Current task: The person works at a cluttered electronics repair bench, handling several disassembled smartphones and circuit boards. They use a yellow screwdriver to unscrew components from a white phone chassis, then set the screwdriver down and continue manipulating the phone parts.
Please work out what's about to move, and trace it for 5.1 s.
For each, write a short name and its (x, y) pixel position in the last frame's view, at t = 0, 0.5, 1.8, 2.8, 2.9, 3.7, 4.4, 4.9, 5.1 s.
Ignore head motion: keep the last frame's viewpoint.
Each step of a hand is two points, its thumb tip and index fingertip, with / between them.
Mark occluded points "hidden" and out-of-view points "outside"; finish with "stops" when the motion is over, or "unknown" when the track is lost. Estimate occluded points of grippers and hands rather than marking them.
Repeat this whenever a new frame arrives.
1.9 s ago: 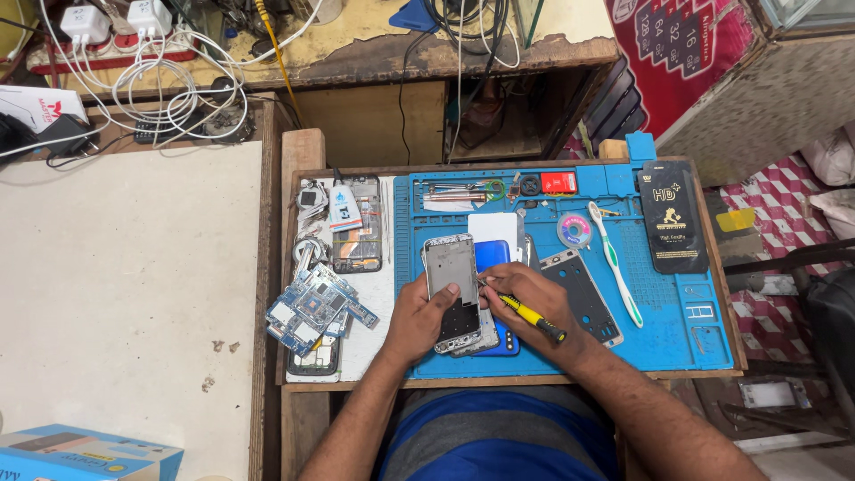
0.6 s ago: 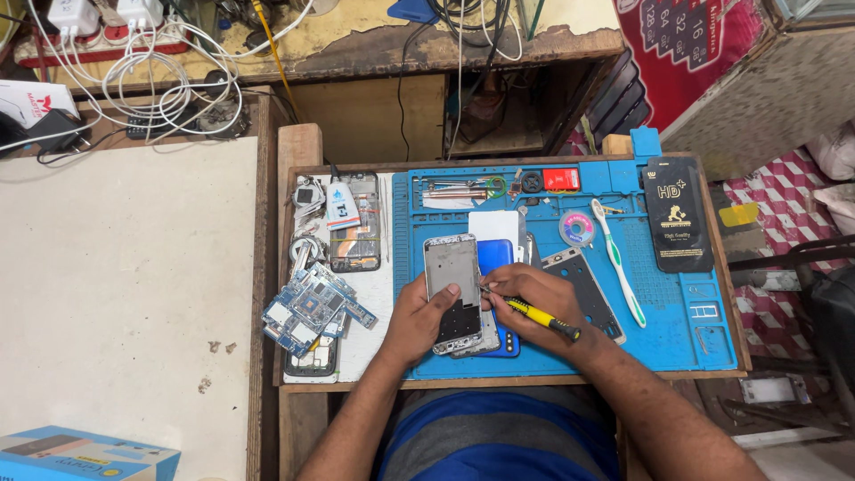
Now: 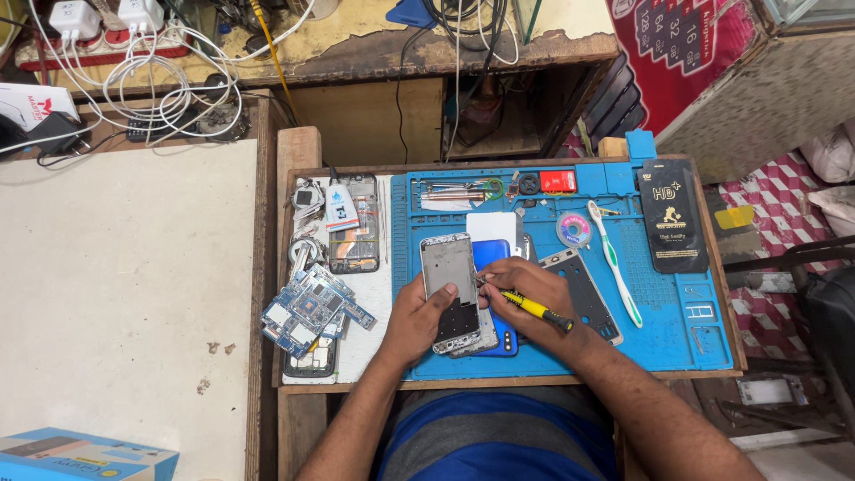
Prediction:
yellow screwdriver: (528, 305) (527, 307) (530, 314) (514, 329) (515, 329) (529, 309) (565, 268) stops
right hand: (488, 289)/(491, 283) (487, 294)/(489, 282) (485, 304)/(491, 296) (477, 302)/(483, 299) (477, 301)/(483, 297) (487, 293)/(490, 273) (580, 240)/(520, 251) (559, 249)/(519, 257) (556, 250)/(520, 260)

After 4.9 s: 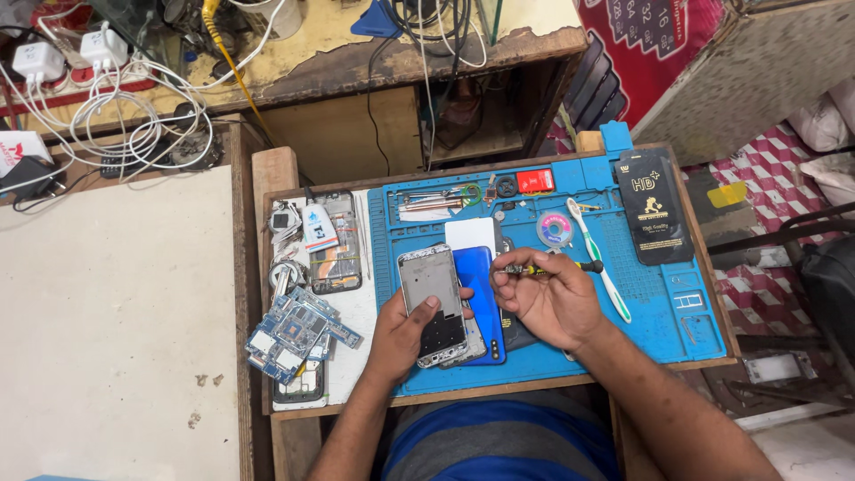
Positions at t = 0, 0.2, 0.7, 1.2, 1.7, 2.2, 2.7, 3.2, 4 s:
right hand: (541, 254)/(501, 264) (537, 255)/(503, 268) (536, 255)/(504, 270) (528, 255)/(510, 282) (535, 252)/(491, 275) (530, 262)/(498, 276) (543, 250)/(504, 274) (541, 247)/(510, 270) (549, 259)/(495, 261)

